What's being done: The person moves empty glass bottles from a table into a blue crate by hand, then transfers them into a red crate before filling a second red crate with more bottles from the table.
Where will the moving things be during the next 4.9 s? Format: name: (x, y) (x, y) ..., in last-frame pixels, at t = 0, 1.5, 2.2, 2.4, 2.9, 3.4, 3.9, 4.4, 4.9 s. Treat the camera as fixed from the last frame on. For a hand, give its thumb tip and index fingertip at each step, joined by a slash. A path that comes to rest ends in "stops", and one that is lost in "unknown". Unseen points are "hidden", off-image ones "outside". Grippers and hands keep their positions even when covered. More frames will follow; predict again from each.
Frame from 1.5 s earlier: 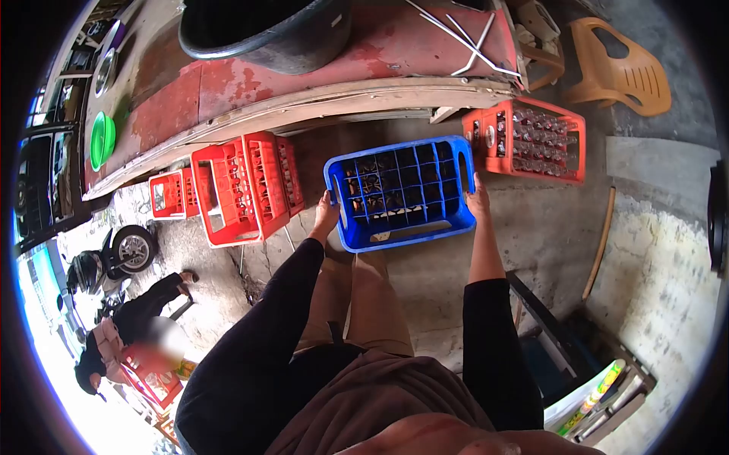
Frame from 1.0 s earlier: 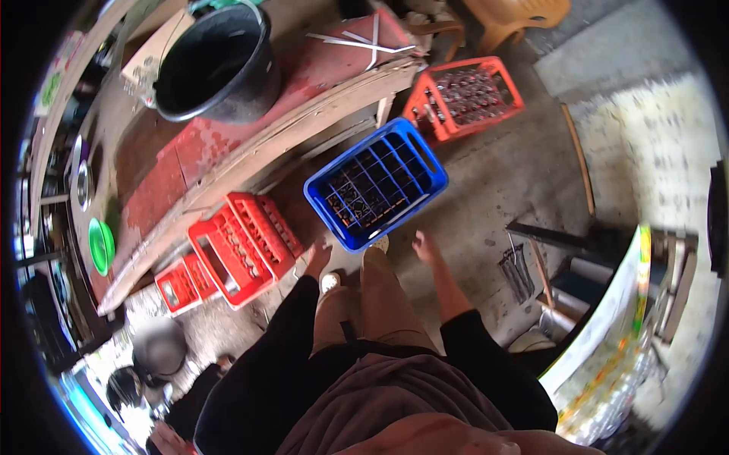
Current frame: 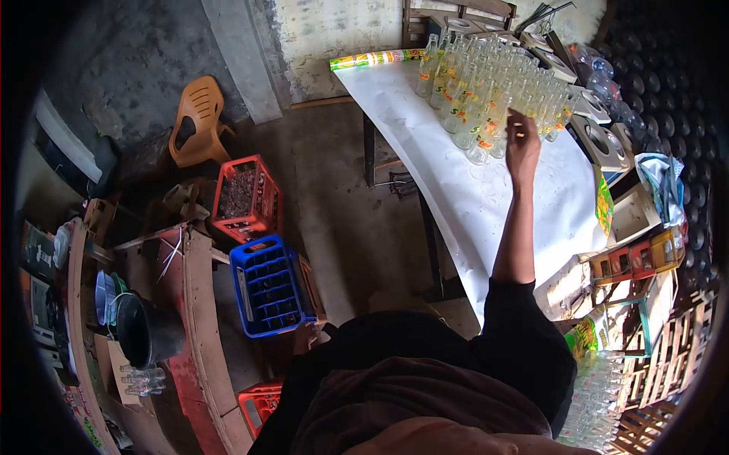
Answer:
empty glass bottle: hidden (324, 225) (254, 315) (246, 316) (274, 321) (283, 320) stops
empty glass bottle: hidden (492, 114) (328, 181) (272, 258) (281, 309) (295, 317) stops
left hand: (313, 319)/(314, 319) (337, 217)/(322, 209) (242, 303)/(234, 308) (242, 306)/(232, 309) (275, 317)/(264, 313) (287, 319)/(277, 314) (283, 321)/(281, 320) (287, 274)/(287, 271) (372, 199)/(372, 192)
right hand: (510, 119)/(510, 109) (477, 81)/(496, 79) (323, 139)/(324, 140) (258, 237)/(264, 231) (269, 307)/(270, 300) (292, 317)/(286, 313) (301, 310)/(297, 309) (340, 182)/(331, 174) (519, 85)/(531, 76)

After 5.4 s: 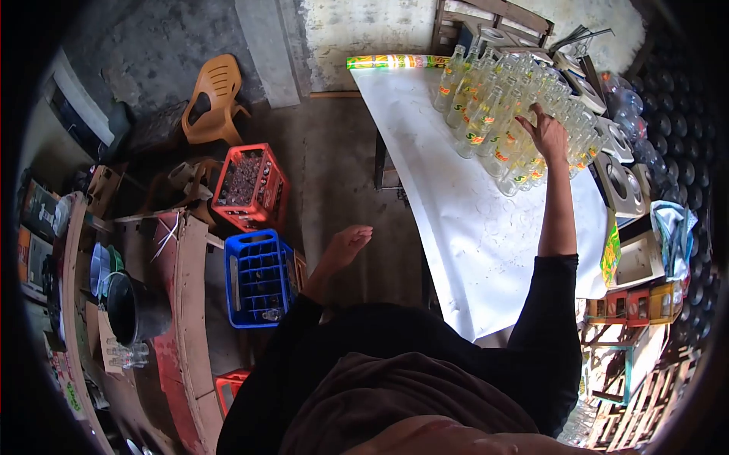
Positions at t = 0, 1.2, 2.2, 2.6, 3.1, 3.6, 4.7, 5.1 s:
empty glass bottle: hidden (254, 312) (238, 314) (243, 317) stops
empty glass bottle: hidden (281, 295) (250, 310) (254, 313) stops
empty glass bottle: hidden hidden hidden hidden hidden hidden (443, 183) (369, 229)
left hand: (366, 235)/(368, 226) (261, 292)/(251, 280) (241, 313)/(236, 305) (250, 321)/(244, 311) (248, 321)/(247, 317) (296, 292)/(295, 288) (459, 195)/(445, 160) (380, 238)/(361, 215)
right hand: (518, 116)/(533, 104) (244, 285)/(245, 263) (244, 304)/(246, 297) (250, 318)/(249, 314) (265, 322)/(260, 319) (334, 193)/(330, 184) (457, 152)/(465, 145) (551, 132)/(566, 118)

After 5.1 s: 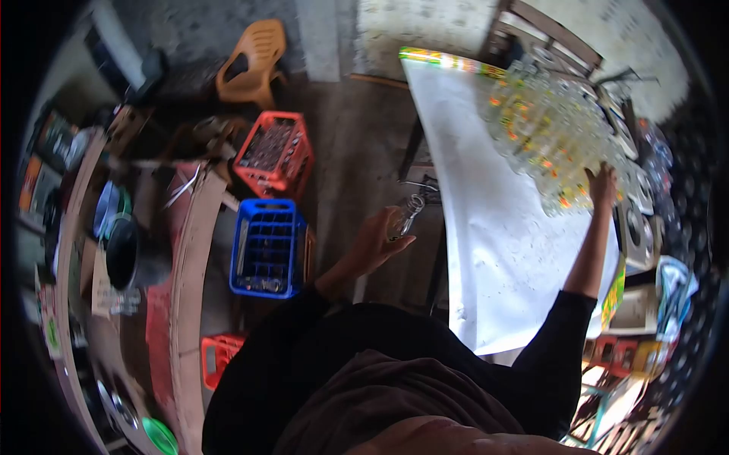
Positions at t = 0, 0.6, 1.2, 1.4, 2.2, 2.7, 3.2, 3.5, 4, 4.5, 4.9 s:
empty glass bottle: (402, 221) (274, 254) (226, 255) (231, 255) (246, 269) stops
empty glass bottle: hidden (504, 168) (256, 254) (250, 260) (255, 267) stops
empty glass bottle: hidden hidden hidden hidden hidden hidden hidden hidden (568, 174) (561, 183) (410, 187)
empty glass bottle: hidden hidden hidden hidden hidden hidden hidden hidden (585, 195) (577, 196) (474, 173)
left hand: (411, 233)/(397, 206) (277, 257)/(265, 245) (226, 251)/(217, 244) (231, 254)/(226, 245) (249, 275)/(244, 263) (250, 277)/(249, 273) (312, 233)/(313, 228) (458, 165)/(461, 157) (591, 161)/(600, 145) (580, 176)/(579, 166) (438, 141)/(421, 134)
right hand: (587, 167)/(604, 156) (531, 128)/(538, 130) (254, 239)/(257, 236) (246, 254)/(250, 249) (252, 273)/(250, 268) (265, 288)/(265, 282) (367, 223)/(364, 214) (549, 176)/(549, 171) (604, 174)/(614, 164) (585, 182)/(595, 176) (503, 139)/(514, 135)

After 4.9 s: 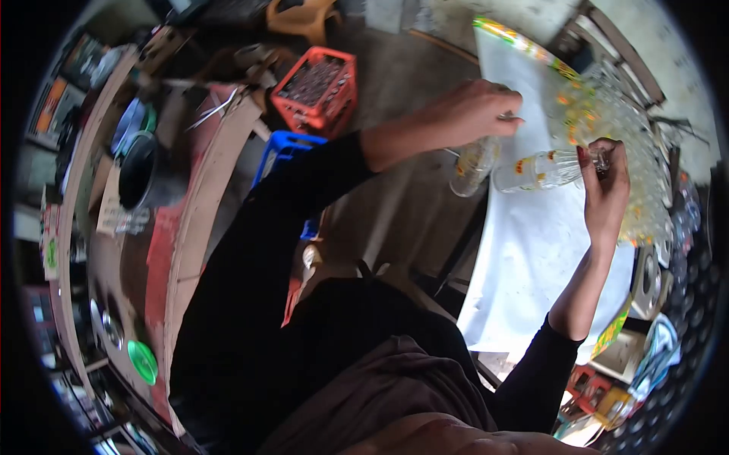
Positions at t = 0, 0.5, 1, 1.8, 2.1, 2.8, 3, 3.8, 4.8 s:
empty glass bottle: (475, 163) (277, 177) (278, 196) (286, 205) stops
empty glass bottle: (544, 171) (304, 182) (290, 199) (300, 210) stops
empty glass bottle: hidden hidden hidden hidden hidden hidden hidden (605, 179) (257, 158)
empty glass bottle: hidden hidden hidden hidden hidden hidden hidden (610, 196) (288, 181)
left hand: (520, 125)/(503, 111) (275, 157)/(267, 153) (277, 194)/(277, 191) (283, 212)/(287, 203) (289, 212)/(292, 205) (397, 168)/(399, 161) (504, 155)/(508, 147) (613, 171)/(624, 160) (273, 158)/(273, 149)
right hand: (584, 149)/(594, 148) (300, 165)/(305, 157) (287, 197)/(288, 190) (302, 216)/(300, 211) (316, 232)/(314, 228) (464, 192)/(465, 176) (574, 184)/(575, 180) (614, 169)/(627, 160) (290, 172)/(292, 162)

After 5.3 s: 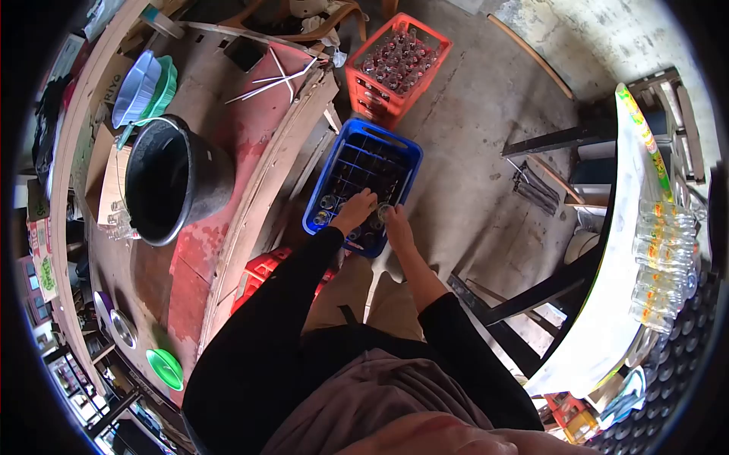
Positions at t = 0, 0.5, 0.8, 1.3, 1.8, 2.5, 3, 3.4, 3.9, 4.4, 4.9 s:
empty glass bottle: hidden hidden hidden hidden hidden (662, 310) (660, 300) (642, 312) (529, 303) (320, 223) (320, 187)
empty glass bottle: hidden hidden hidden hidden hidden (655, 316) (657, 334) (650, 334) (560, 301) (376, 244) (343, 196)
left hand: (371, 204)/(375, 197) (362, 210)/(367, 204) (369, 212)/(375, 201) (396, 252)/(395, 244) (574, 250)/(578, 238) (671, 312)/(678, 310) (672, 301)/(679, 301) (653, 315)/(662, 313) (552, 292)/(563, 272) (328, 206)/(323, 190) (317, 184)/(318, 174)
right hand: (387, 216)/(389, 208) (389, 218)/(385, 207) (387, 230)/(385, 216) (432, 283)/(433, 273) (608, 298)/(616, 288) (668, 306)/(678, 303) (660, 322)/(666, 322) (658, 324)/(667, 322) (570, 272)/(581, 262) (390, 224)/(395, 214) (356, 196)/(357, 186)

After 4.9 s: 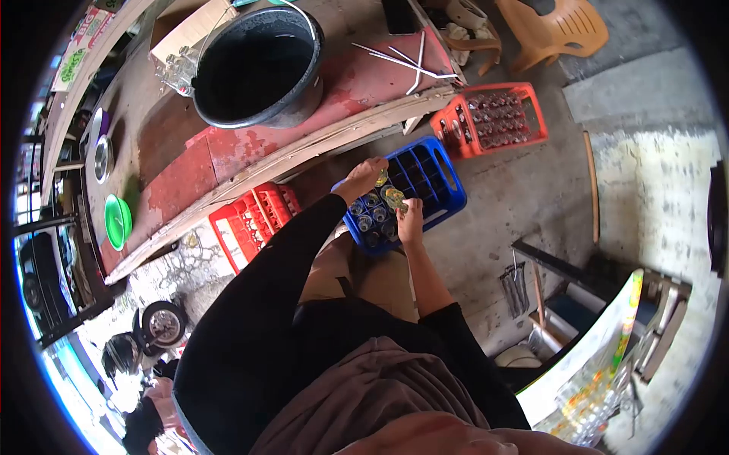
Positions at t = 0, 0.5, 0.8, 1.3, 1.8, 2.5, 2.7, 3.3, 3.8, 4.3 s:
empty glass bottle: (394, 199) (387, 190) (383, 189) (383, 190) hidden hidden hidden hidden hidden hidden
empty glass bottle: hidden hidden hidden hidden hidden hidden hidden (574, 411) (567, 421) (493, 305)
empty glass bottle: hidden hidden hidden hidden hidden hidden hidden (569, 423) (564, 428) (499, 312)
left hand: (377, 171)/(385, 164) (379, 177)/(383, 169) (372, 181)/(377, 173) (351, 208)/(354, 200) (351, 207)/(354, 201) (505, 351)/(513, 346) (540, 403)/(548, 402) (581, 421)/(594, 419) (577, 428)/(591, 421) (523, 308)/(539, 292)
right hand: (399, 204)/(407, 198) (392, 202)/(391, 192) (389, 201)/(385, 192) (403, 226)/(403, 217) (430, 272)/(436, 266) (518, 435)/(527, 433) (540, 445)/(548, 444) (580, 428)/(589, 431) (579, 429)/(585, 430) (514, 315)/(527, 313)

